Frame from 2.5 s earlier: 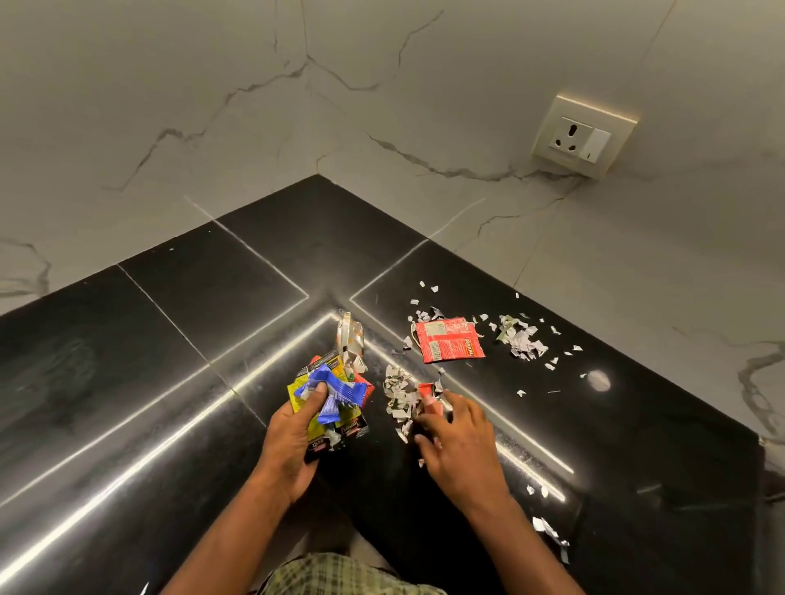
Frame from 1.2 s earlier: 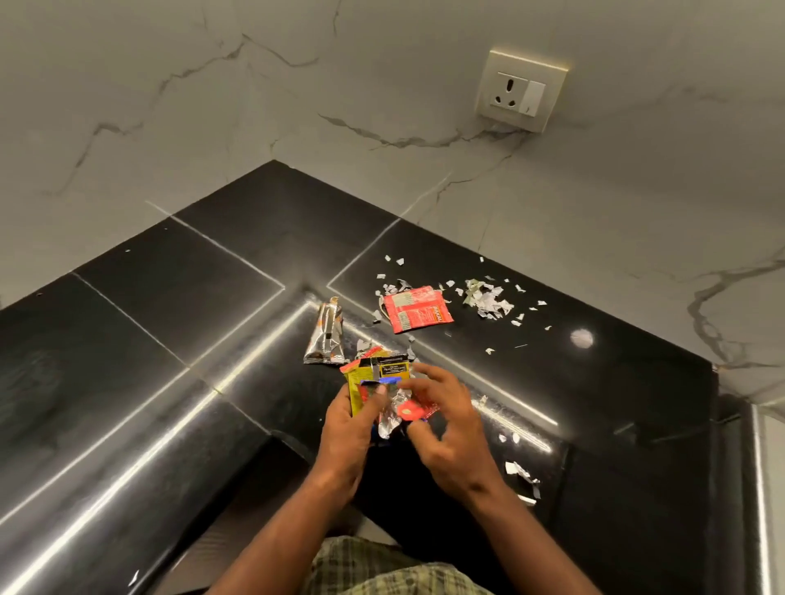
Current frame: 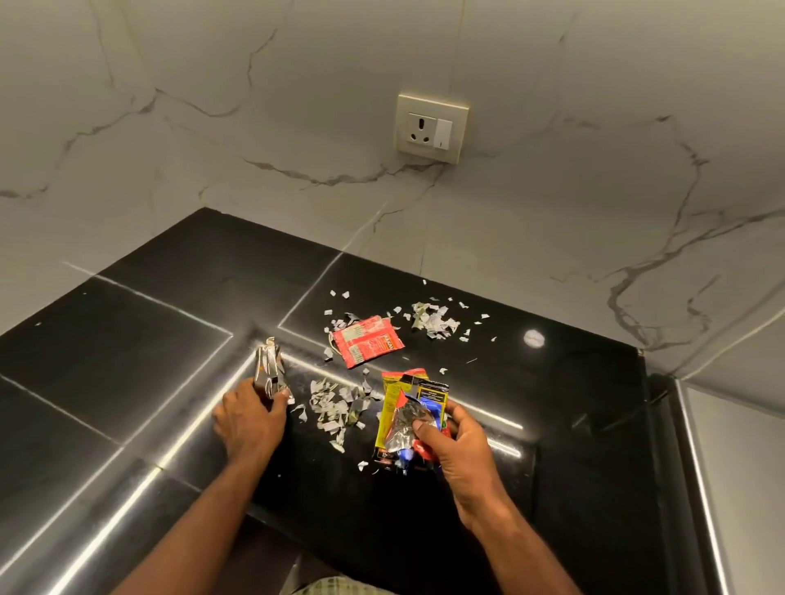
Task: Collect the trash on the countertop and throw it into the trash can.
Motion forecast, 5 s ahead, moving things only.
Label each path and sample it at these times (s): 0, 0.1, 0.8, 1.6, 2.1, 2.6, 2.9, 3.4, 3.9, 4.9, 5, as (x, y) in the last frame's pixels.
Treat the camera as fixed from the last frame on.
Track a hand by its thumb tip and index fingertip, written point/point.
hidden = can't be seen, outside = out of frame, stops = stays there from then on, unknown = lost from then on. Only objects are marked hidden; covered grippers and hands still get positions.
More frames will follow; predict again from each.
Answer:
bundle of colorful wrappers: (410, 417) (412, 415) (426, 422) (457, 413) (465, 406) (429, 442) (381, 509) outside outside outside outside
small red and silver wrapper: (408, 426) (410, 423) (423, 428) (453, 423) (461, 417) (445, 453) (394, 537) outside outside outside outside
silver foil wrapper: (270, 368) (272, 371) (434, 367) (475, 364) (490, 354) (448, 395) (381, 471) outside outside outside outside
flat red packet: (367, 340) (367, 340) (367, 340) (405, 394) (437, 355) hidden hidden hidden hidden hidden hidden
left hand: (286, 393)/(258, 393) (288, 394)/(266, 396) (420, 436)/(424, 404) (397, 398)/(386, 356) (425, 366)/(423, 360) (439, 457)/(434, 443) (399, 547)/(387, 524) outside outside outside outside
right hand: (415, 425)/(423, 403) (416, 421)/(426, 400) (429, 416)/(427, 404) (460, 410)/(461, 400) (470, 407)/(496, 376) (447, 458)/(441, 435) (407, 546)/(416, 466) outside outside outside outside

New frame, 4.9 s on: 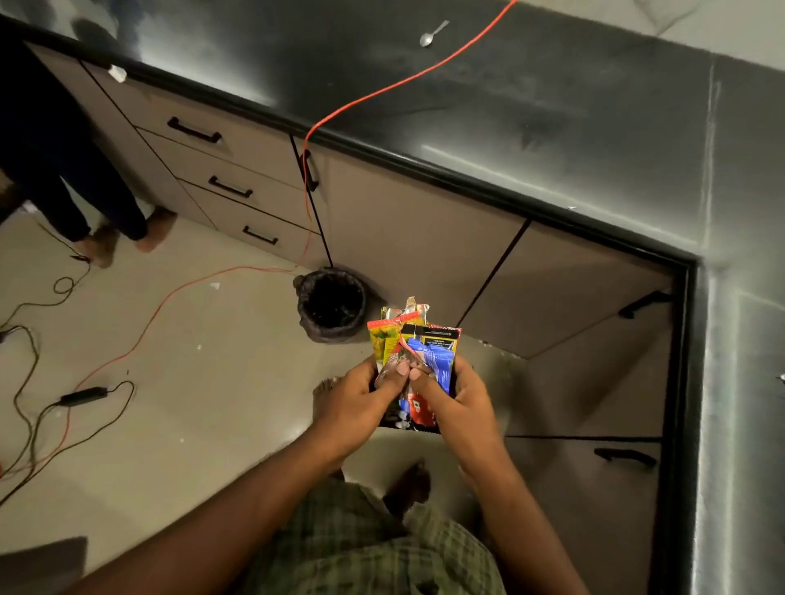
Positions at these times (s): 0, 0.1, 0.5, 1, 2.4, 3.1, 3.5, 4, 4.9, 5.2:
bundle of colorful wrappers: (415, 368) (405, 367) (360, 361) (350, 316) (344, 308) (344, 308) (344, 308) hidden hidden hidden
small red and silver wrapper: (411, 371) (398, 362) (345, 341) (333, 300) hidden hidden hidden hidden hidden hidden
silver foil wrapper: (410, 310) (395, 306) (339, 302) hidden hidden hidden hidden hidden hidden hidden
left hand: (408, 357)/(412, 355) (394, 349)/(399, 351) (340, 334)/(346, 332) (326, 299)/(324, 302) (352, 292)/(347, 285) (593, 440)/(604, 408) (682, 472)/(699, 445) (748, 363)/(774, 352) outside outside
right hand: (417, 372)/(418, 353) (404, 364)/(407, 348) (355, 338)/(357, 330) (338, 308)/(335, 307) (361, 287)/(355, 293) (631, 438)/(625, 421) (739, 528)/(769, 525) (762, 416)/outside outside outside

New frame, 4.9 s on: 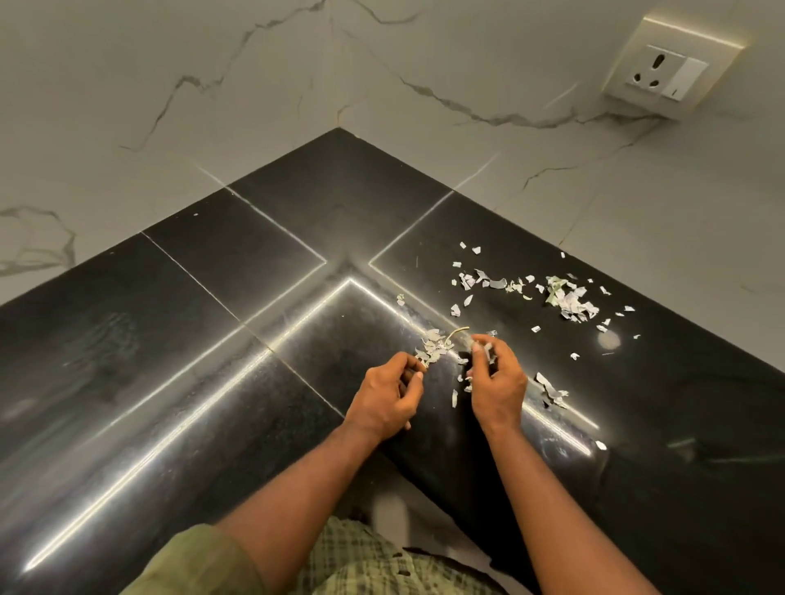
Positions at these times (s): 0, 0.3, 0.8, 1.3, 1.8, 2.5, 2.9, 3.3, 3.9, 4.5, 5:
large pile of paper scraps: (444, 351) (462, 369) (491, 382) (479, 383) (442, 351) (526, 393) (495, 387) (484, 411) (456, 369) (470, 381) (461, 367)
left hand: (420, 377)/(423, 375) (424, 371)/(423, 374) (423, 338)/(428, 347) (425, 334)/(426, 349) (412, 323)/(420, 346) (429, 340)/(437, 362) (475, 381)/(480, 368) (444, 365)/(451, 357) (438, 363)/(448, 356) (398, 348)/(375, 318) (431, 320)/(404, 286)
right hand: (477, 346)/(472, 340) (511, 345)/(503, 338) (580, 377)/(600, 360) (530, 284)/(578, 272) (445, 358)/(427, 339) (574, 378)/(575, 346) (507, 397)/(523, 363) (534, 435)/(570, 382) (450, 391)/(461, 357) (503, 454)/(547, 396) (457, 393)/(506, 341)

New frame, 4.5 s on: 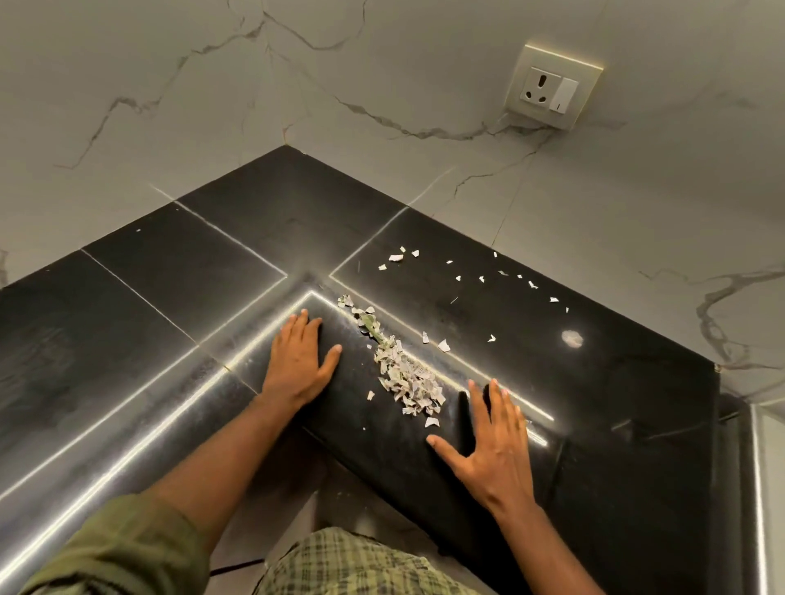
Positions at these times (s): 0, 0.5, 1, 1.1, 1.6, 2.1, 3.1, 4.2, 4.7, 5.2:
large pile of paper scraps: (405, 372) (397, 360) (416, 376) (417, 379) (413, 380) (413, 380) (423, 397) outside outside outside
left hand: (338, 346)/(319, 320) (369, 318)/(346, 288) (421, 354)/(427, 328) (421, 361)/(426, 333) (383, 361)/(376, 337) (385, 360)/(378, 339) (406, 371)/(430, 372) outside outside outside
right hand: (434, 437)/(475, 381) (392, 384)/(439, 334) (396, 376)/(416, 333) (399, 378)/(413, 340) (495, 365)/(528, 354) (445, 333)/(469, 312) (434, 383)/(422, 373) outside unknown

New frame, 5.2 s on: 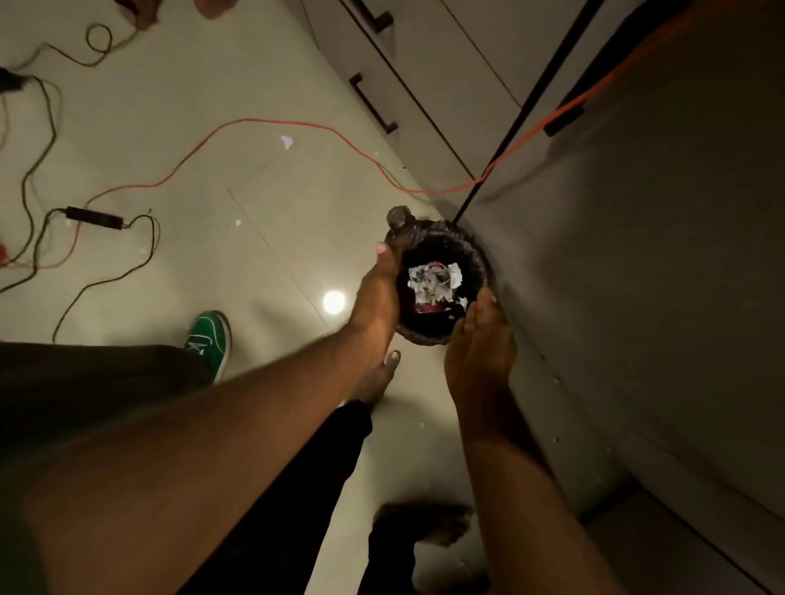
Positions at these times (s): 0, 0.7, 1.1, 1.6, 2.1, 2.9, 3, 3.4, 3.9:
left hand: (387, 243)/(422, 250) outside unknown
right hand: (464, 322)/(480, 295) outside unknown

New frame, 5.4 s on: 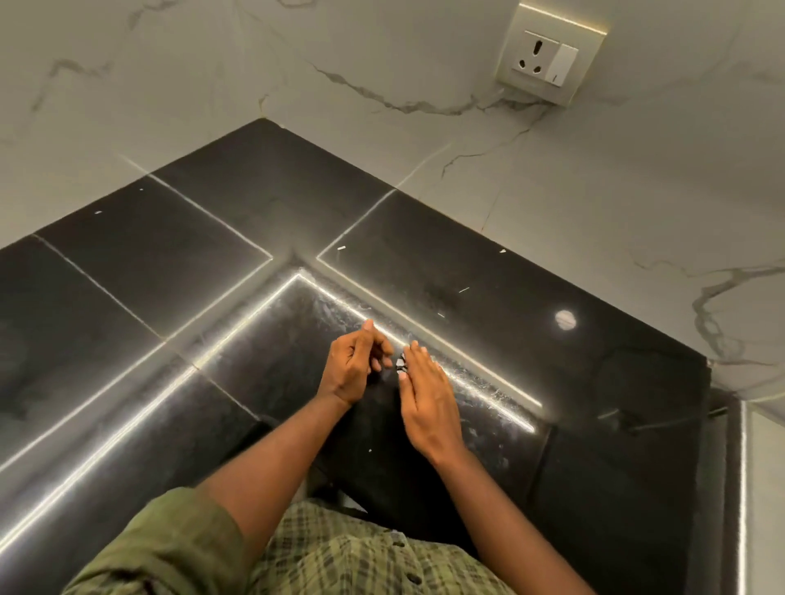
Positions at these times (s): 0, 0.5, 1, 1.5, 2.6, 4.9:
small batch of paper scraps: (401, 363) (409, 372) (409, 372) (404, 367) (314, 486) outside
left hand: (370, 319)/(390, 352) (318, 325)/(359, 348) (308, 325)/(351, 344) (312, 323)/(356, 344) (288, 471)/(309, 446) unknown
right hand: (404, 372)/(407, 344) (445, 491)/(472, 441) (383, 412)/(408, 395) (396, 371)/(413, 338) (341, 446)/(323, 436) outside

